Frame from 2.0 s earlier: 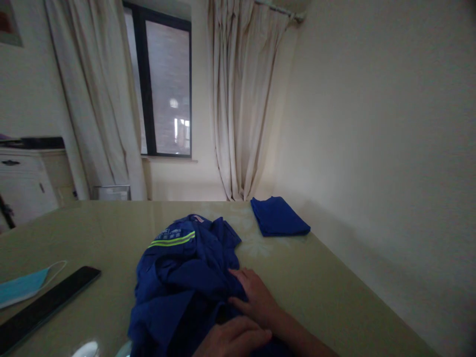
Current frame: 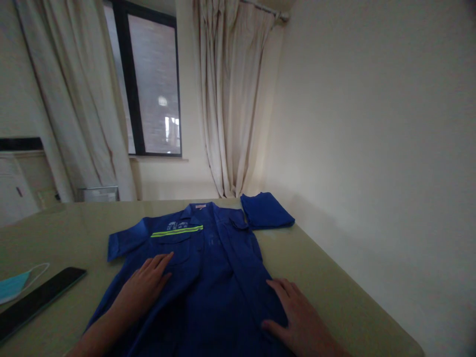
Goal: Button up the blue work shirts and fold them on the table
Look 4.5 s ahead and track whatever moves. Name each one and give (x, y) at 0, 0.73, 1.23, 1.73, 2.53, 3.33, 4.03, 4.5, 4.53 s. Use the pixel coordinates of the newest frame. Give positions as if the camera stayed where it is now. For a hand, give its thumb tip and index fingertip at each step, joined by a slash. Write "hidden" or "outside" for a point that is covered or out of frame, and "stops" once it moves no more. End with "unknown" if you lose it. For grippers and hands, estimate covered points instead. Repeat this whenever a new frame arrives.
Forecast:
blue work shirt with neon stripes: (205, 268) (198, 275) (200, 250) (198, 263) (199, 243) (196, 251) (199, 249) stops
right hand: (265, 326)/(266, 282) (251, 335)/(233, 306) (221, 293)/(208, 280) (213, 339)/(209, 318) (206, 239)/(212, 227) (205, 322)/(206, 296) (224, 260)/(225, 254) (237, 251)/(235, 250) (231, 257)/(230, 255)

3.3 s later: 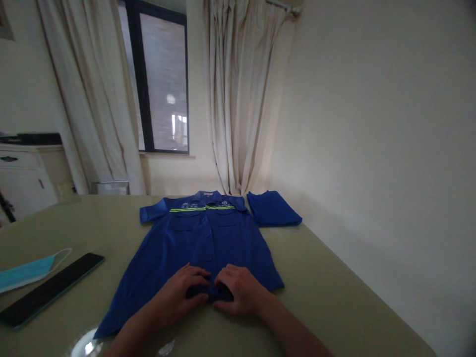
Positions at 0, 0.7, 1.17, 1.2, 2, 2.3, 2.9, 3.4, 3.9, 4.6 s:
left hand: (205, 301)/(211, 287) (200, 268)/(203, 265) (202, 286)/(212, 283) (203, 286)/(212, 285) (209, 281)/(220, 281) (215, 282)/(221, 283) (215, 285)/(221, 282) (214, 282)/(223, 280) (214, 276)/(223, 263) (217, 278)/(222, 277)
right hand: (213, 312)/(214, 288) (232, 255)/(233, 249) (245, 247)/(243, 246) (239, 252)/(237, 250) (235, 252)/(234, 255) (221, 269)/(221, 272) (222, 273)/(224, 270) (221, 272)/(221, 274) stops

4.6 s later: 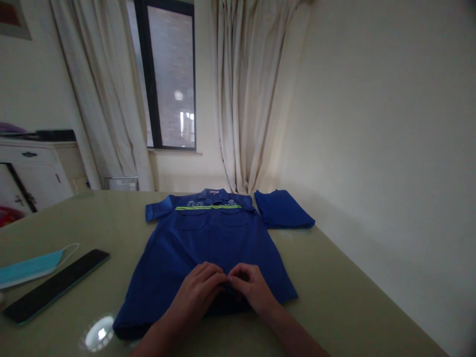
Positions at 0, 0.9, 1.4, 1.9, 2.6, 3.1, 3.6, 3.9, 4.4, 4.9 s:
left hand: (224, 284)/(229, 284) (224, 282)/(225, 285) (204, 299)/(211, 274) (203, 255)/(203, 258) (207, 273)/(214, 273) (209, 274)/(213, 276) (212, 271)/(217, 271) stops
right hand: (226, 278)/(229, 283) (225, 278)/(228, 282) (221, 286)/(226, 295) (215, 269)/(218, 267) (211, 269)/(214, 268) (223, 264)/(223, 266) (222, 270)/(220, 268) (220, 267)/(218, 267) stops

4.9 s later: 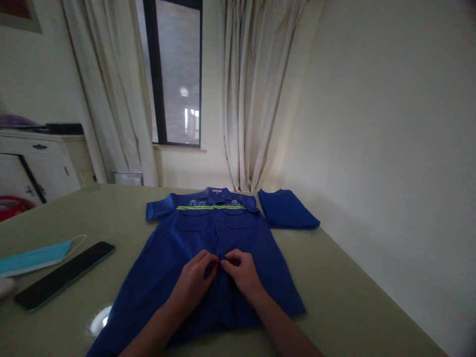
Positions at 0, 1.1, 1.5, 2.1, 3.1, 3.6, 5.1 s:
blue work shirt with neon stripes: (216, 248) (214, 248) (215, 247) (214, 260) (215, 259) (216, 260) (218, 274)
left hand: (215, 265)/(220, 265) (217, 267)/(217, 263) (208, 259)/(212, 247) (208, 252)/(208, 253) (214, 251)/(219, 252) (217, 248)/(216, 244) (213, 249)/(214, 248)
right hand: (221, 262)/(223, 263) (221, 263)/(221, 264) (224, 262)/(218, 261) (222, 250)/(221, 252) (224, 246)/(218, 251) (221, 252)/(219, 251) (226, 241)/(223, 242)

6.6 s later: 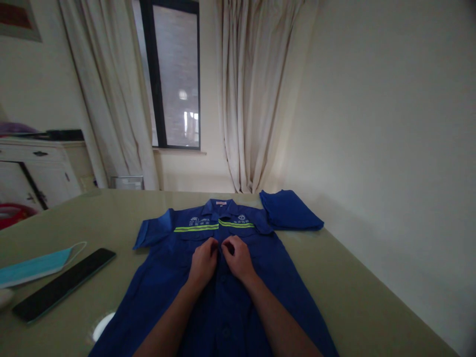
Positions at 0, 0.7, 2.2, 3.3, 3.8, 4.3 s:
left hand: (214, 248)/(219, 247) (218, 249)/(223, 241) (155, 246)/(144, 248) (189, 251)/(185, 238) (189, 251)/(185, 238) (190, 242)/(184, 231)
right hand: (224, 247)/(221, 248) (224, 246)/(224, 248) (220, 239)/(224, 229) (264, 234)/(266, 231) (262, 222)/(259, 218) (242, 246)/(250, 230)

